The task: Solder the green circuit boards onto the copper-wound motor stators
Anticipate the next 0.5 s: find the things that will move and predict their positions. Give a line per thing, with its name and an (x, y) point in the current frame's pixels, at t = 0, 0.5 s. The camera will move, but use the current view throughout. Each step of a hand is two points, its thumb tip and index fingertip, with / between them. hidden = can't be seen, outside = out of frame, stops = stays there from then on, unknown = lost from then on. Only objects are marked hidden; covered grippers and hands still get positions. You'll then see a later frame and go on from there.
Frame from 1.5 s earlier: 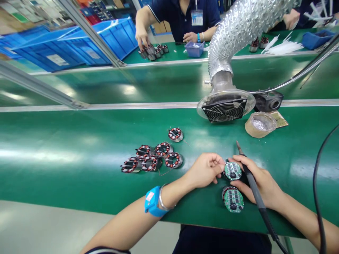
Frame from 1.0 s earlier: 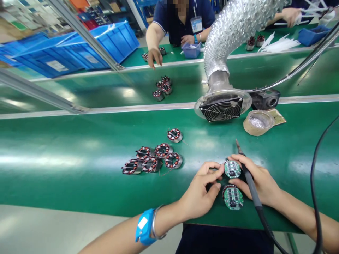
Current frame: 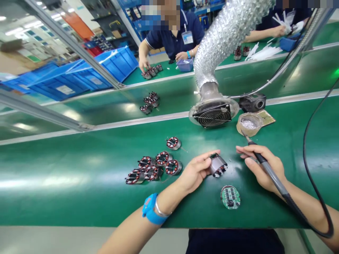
left hand: (217, 161)/(221, 152) (209, 156)/(225, 165)

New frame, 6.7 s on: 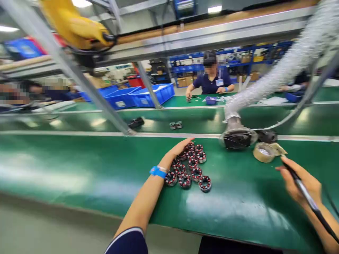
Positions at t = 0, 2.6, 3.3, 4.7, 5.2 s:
soldering iron: (302, 188) hidden (286, 146) stops
panel of round green circuit boards: hidden outside (245, 169) stops
left hand: (189, 138)/(193, 138) (291, 205)/(288, 194) (238, 158)/(243, 168) (255, 179)/(251, 185) unknown
right hand: (281, 170)/(280, 159) outside (251, 157)/(243, 166) (243, 164)/(247, 170) unknown

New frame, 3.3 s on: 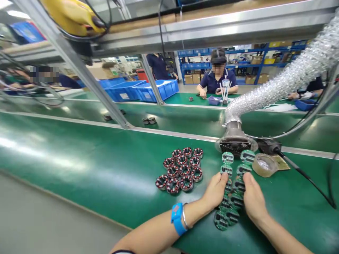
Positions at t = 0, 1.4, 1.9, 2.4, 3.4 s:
left hand: (229, 173)/(234, 184) (244, 202)/(241, 206) unknown
right hand: (243, 174)/(234, 181) (234, 179)/(239, 187) unknown

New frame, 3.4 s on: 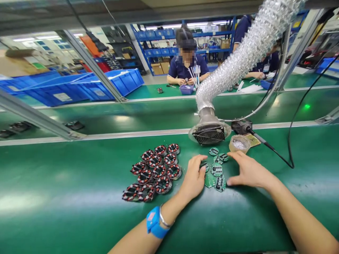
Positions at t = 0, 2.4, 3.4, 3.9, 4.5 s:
soldering iron: (258, 138) (230, 200) (231, 206) stops
panel of round green circuit boards: (215, 170) (209, 161) stops
round green circuit board: (209, 181) (209, 181) (209, 181) (209, 181) (198, 180)
left hand: (207, 169)/(209, 158) (206, 208)/(195, 210) (201, 194)/(195, 202) (203, 211)/(196, 217) (199, 181)/(197, 176)
right hand: (226, 179)/(225, 156) (214, 210)/(211, 192) (219, 213)/(214, 195) (219, 212)/(216, 194) (221, 209)/(216, 191)

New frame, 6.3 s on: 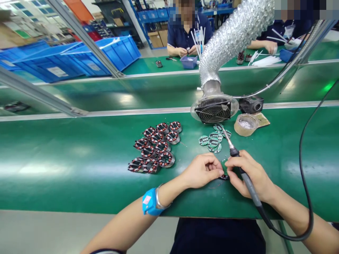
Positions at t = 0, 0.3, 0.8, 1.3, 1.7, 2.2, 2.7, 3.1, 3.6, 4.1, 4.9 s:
soldering iron: (246, 178) (251, 179) (270, 182) (271, 208) (269, 209) (274, 201) (271, 219) (262, 219) (271, 214) (247, 181) (243, 186)
left hand: (225, 173)/(220, 173) (223, 171)/(221, 173) (220, 171)/(222, 172) (220, 171)/(221, 173) (219, 171)/(221, 172) (219, 171)/(221, 172) (220, 170)/(221, 172) (219, 170)/(221, 172) (219, 171)/(221, 172) (211, 170)/(213, 171) (223, 174)/(221, 176)
right hand: (232, 170)/(225, 167) (235, 169)/(228, 165) (251, 174)/(242, 158) (253, 196)/(244, 187) (251, 196)/(242, 187) (256, 188)/(248, 174) (254, 200)/(243, 185) (249, 201)/(238, 191) (258, 201)/(248, 187) (234, 174)/(228, 168) (234, 174)/(225, 171)

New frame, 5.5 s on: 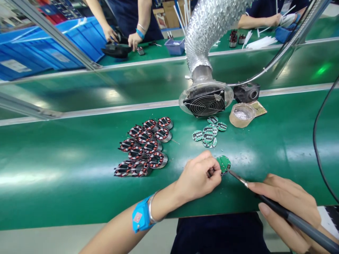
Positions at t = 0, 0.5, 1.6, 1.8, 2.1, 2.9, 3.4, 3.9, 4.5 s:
soldering iron: (283, 212) (277, 213) (277, 212) (274, 210) (277, 211) (247, 176) (252, 167) (239, 175) (267, 198)
left hand: (217, 172)/(218, 174) (216, 171)/(219, 174) (216, 170)/(218, 173) (217, 171)/(218, 174) (216, 171)/(218, 174) (220, 182)/(224, 181) (223, 166)/(221, 169) (216, 164)/(215, 168) (215, 165)/(214, 169)
right hand: (266, 201)/(250, 188) (263, 201)/(247, 192) (264, 199)/(248, 193) (262, 200)/(247, 194) (266, 201)/(249, 193) (230, 169)/(222, 162) (229, 164)/(223, 154) (227, 165)/(216, 158) (254, 189)/(239, 180)

